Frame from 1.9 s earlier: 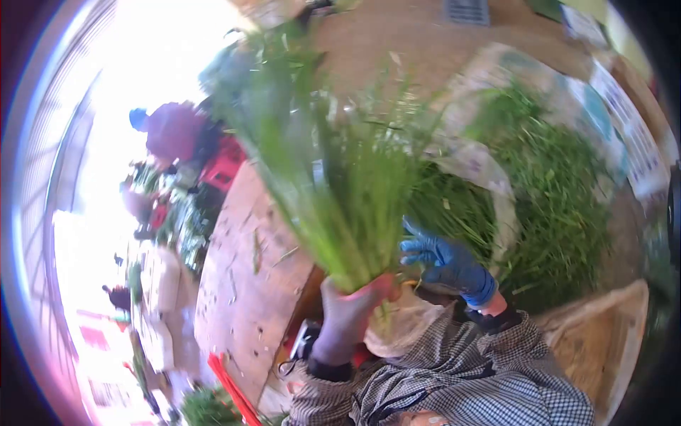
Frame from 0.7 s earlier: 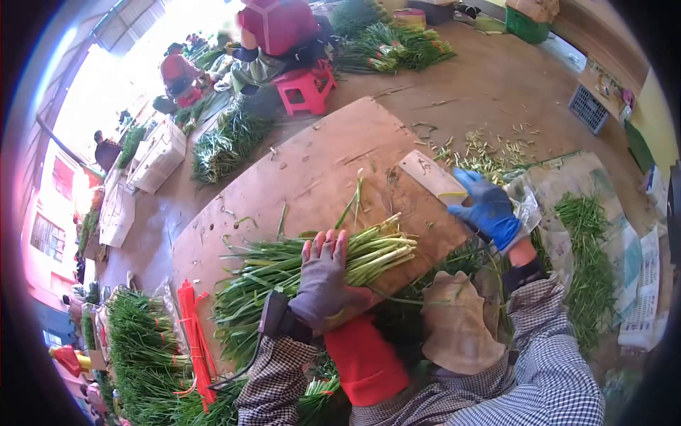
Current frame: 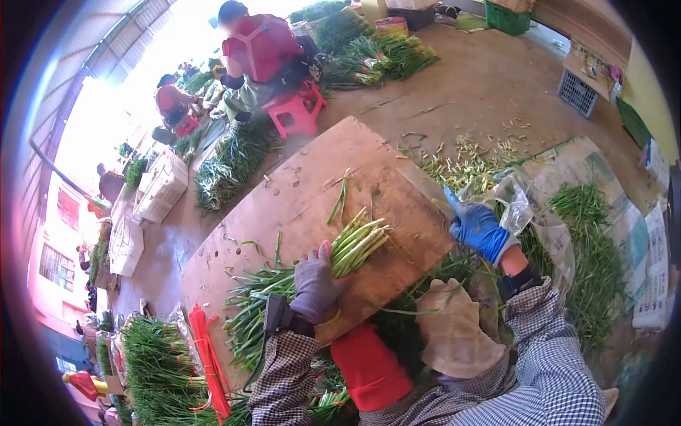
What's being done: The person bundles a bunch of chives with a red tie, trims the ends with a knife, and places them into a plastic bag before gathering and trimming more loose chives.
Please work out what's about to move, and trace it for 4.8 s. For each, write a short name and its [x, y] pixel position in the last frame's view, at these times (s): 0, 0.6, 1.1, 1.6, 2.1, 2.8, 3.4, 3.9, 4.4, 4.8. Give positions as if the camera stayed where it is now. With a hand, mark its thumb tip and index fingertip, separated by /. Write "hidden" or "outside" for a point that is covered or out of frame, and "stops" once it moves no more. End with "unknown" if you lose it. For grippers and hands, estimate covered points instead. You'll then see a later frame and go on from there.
cleaver with black handle: [431, 194] [387, 209] [373, 209] [374, 207] [366, 232] [372, 250] [432, 190] [473, 205] [414, 206] [418, 214]
bunch of green chives: [303, 275] [304, 276] [297, 279] [299, 281] [294, 284] [293, 289] [288, 287] [323, 173] [313, 175] [313, 175]
left hand: [349, 278]/[325, 244] [354, 284]/[320, 236] [360, 264]/[335, 228] [343, 248]/[338, 243] [361, 267]/[330, 227] [360, 270]/[342, 251] [357, 273]/[344, 249] [368, 211]/[372, 209] [351, 226]/[363, 184] [337, 247]/[329, 239]
right hand: [454, 228]/[452, 187] [400, 255]/[401, 223] [384, 250]/[384, 218] [389, 250]/[390, 217] [396, 285]/[392, 250] [389, 280]/[393, 276] [441, 217]/[446, 216] [493, 226]/[493, 213] [432, 242]/[433, 224] [516, 251]/[517, 235]

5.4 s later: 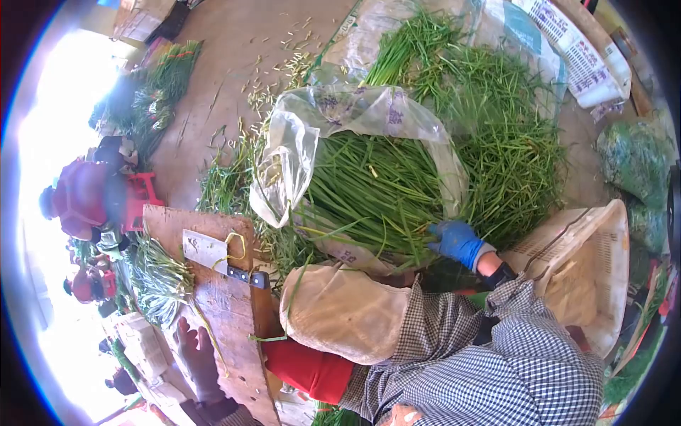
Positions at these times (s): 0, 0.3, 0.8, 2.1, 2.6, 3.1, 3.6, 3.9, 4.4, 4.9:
cleaver with black handle: [215, 256] [215, 256] [215, 256] [215, 256] [215, 256] [215, 256] [215, 256] [206, 251] [215, 296] [214, 321]
bunch of green chives: hidden hidden [392, 232] [376, 225] [501, 188] [137, 374] [213, 389] [217, 364] [218, 374] [228, 373]
left hand: [203, 331]/[185, 317] [392, 267]/[386, 245] [429, 282]/[421, 278] [425, 278]/[422, 274] [482, 290]/[451, 250] [279, 386]/[237, 369] [241, 365]/[197, 354] [238, 348]/[204, 337] [233, 336]/[189, 326] [233, 326]/[205, 318]
right hand: [432, 243]/[434, 229] [440, 249]/[444, 237] [439, 254]/[444, 241] [416, 270]/[410, 253] [466, 247]/[467, 228] [206, 384]/[172, 373] [214, 363]/[182, 356] [248, 299]/[210, 265] [245, 329]/[219, 307] [263, 359]/[233, 341]

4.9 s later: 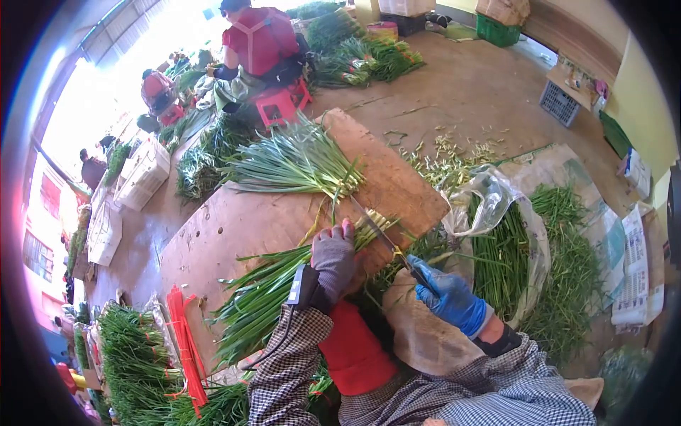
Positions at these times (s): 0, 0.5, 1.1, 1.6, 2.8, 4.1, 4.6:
cleaver with black handle: [381, 232] [384, 240] [410, 221] [444, 219] [385, 192] stops
bunch of green chives: [293, 279] [292, 276] [279, 277] [299, 170] [282, 182] stops
left hand: [361, 253]/[343, 223] [362, 254]/[350, 224] [358, 259]/[350, 229] [356, 232]/[366, 226] [389, 277]/[408, 234] [491, 306]/[488, 310] [495, 305]/[494, 311]
right hand: [422, 290]/[416, 257] [422, 291]/[418, 271] [444, 265]/[447, 260] [465, 251]/[465, 241] [492, 320]/[503, 307] [520, 317]/[524, 310] [503, 324]/[507, 322]

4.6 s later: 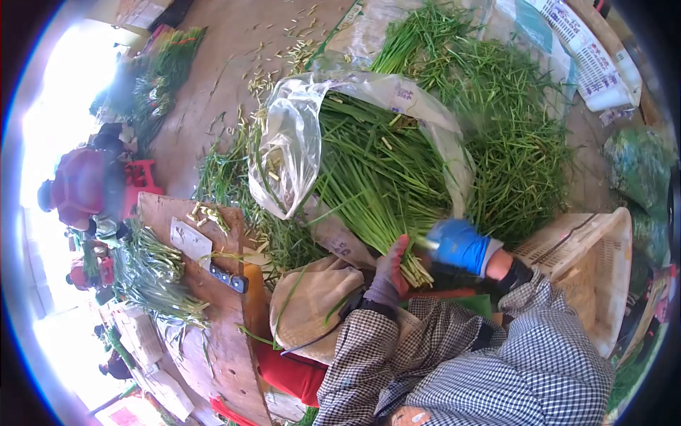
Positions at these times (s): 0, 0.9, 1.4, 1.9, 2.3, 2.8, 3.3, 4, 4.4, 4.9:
cleaver with black handle: [199, 250] [199, 250] [199, 250] [199, 250] [199, 250] [199, 250] [194, 242] [224, 260] [204, 285] [221, 295]
bunch of green chives: [375, 218] [378, 225] [323, 191] [246, 238] [205, 395] [215, 355] [205, 361] [209, 369] stops
left hand: [403, 238]/[410, 240] [406, 272]/[419, 265] [403, 311]/[397, 288] [363, 330]/[296, 300] [291, 416]/[234, 405] [238, 345]/[199, 334] [232, 350]/[189, 345] [227, 322]/[183, 309] [225, 318]/[194, 307] [227, 317]/[199, 306]
right hand: [427, 256]/[434, 247] [417, 249]/[417, 240] [422, 250]/[419, 213] [285, 366]/[264, 307] [199, 367]/[189, 361] [184, 329]/[164, 311] [227, 291]/[203, 257] [238, 310]/[222, 285] [249, 341]/[232, 314] [260, 344]/[261, 334]

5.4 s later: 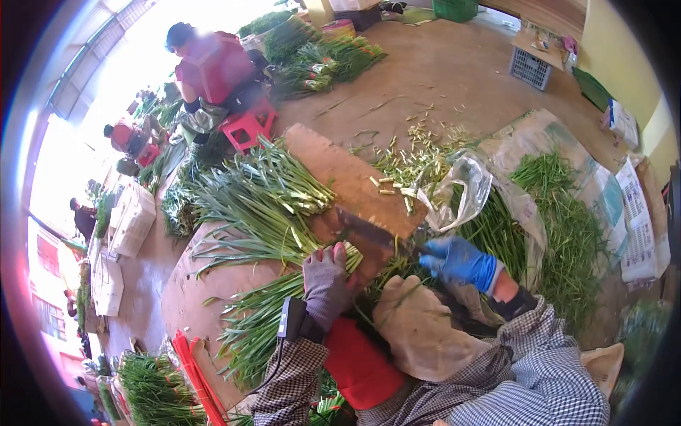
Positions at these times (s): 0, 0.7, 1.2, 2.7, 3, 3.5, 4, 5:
cleaver with black handle: [375, 234] [363, 182] stops
bunch of green chives: [282, 304] [279, 307] [284, 319] [291, 335] [291, 337] [357, 180] [433, 201] [481, 284]
small bunch of green chives: hidden hidden hidden hidden hidden [235, 336] [251, 292] [251, 292]
left hand: [355, 274]/[338, 245] [353, 295]/[332, 259] [339, 324]/[353, 304] [363, 356]/[355, 345] [362, 358]/[357, 347] [276, 342]/[279, 338] [268, 314]/[293, 296] [455, 247]/[481, 229]
right hand: [418, 264]/[425, 265] [374, 237]/[370, 202] [346, 304]/[347, 278] [368, 360]/[366, 347] [366, 363]/[366, 350] [427, 261]/[427, 247] [497, 248]/[496, 237] [536, 349]/[531, 338]

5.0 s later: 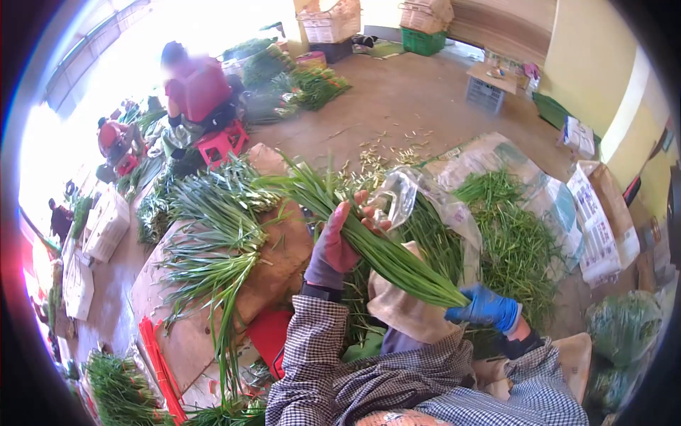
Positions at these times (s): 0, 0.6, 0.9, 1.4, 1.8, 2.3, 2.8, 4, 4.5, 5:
bunch of green chives: [372, 243] [389, 271] [384, 284] [379, 288] [383, 288] [375, 294] [356, 304] [346, 305] [350, 307] [354, 304]
left hand: [340, 205]/[364, 196] [345, 272]/[349, 266] [346, 300]/[341, 287] [334, 311]/[326, 299] [338, 308]/[330, 294] [326, 311]/[320, 297] [304, 309]/[301, 297] [302, 304]/[306, 290] stops
right hand: [450, 314]/[446, 307] [495, 291]/[498, 289] [506, 292]/[512, 282] [492, 284]/[491, 280] [464, 275]/[463, 271] [537, 285]/[544, 270] [489, 284]/[487, 284] [517, 270]/[520, 256] [441, 275]/[436, 276] [505, 294]/[509, 276]

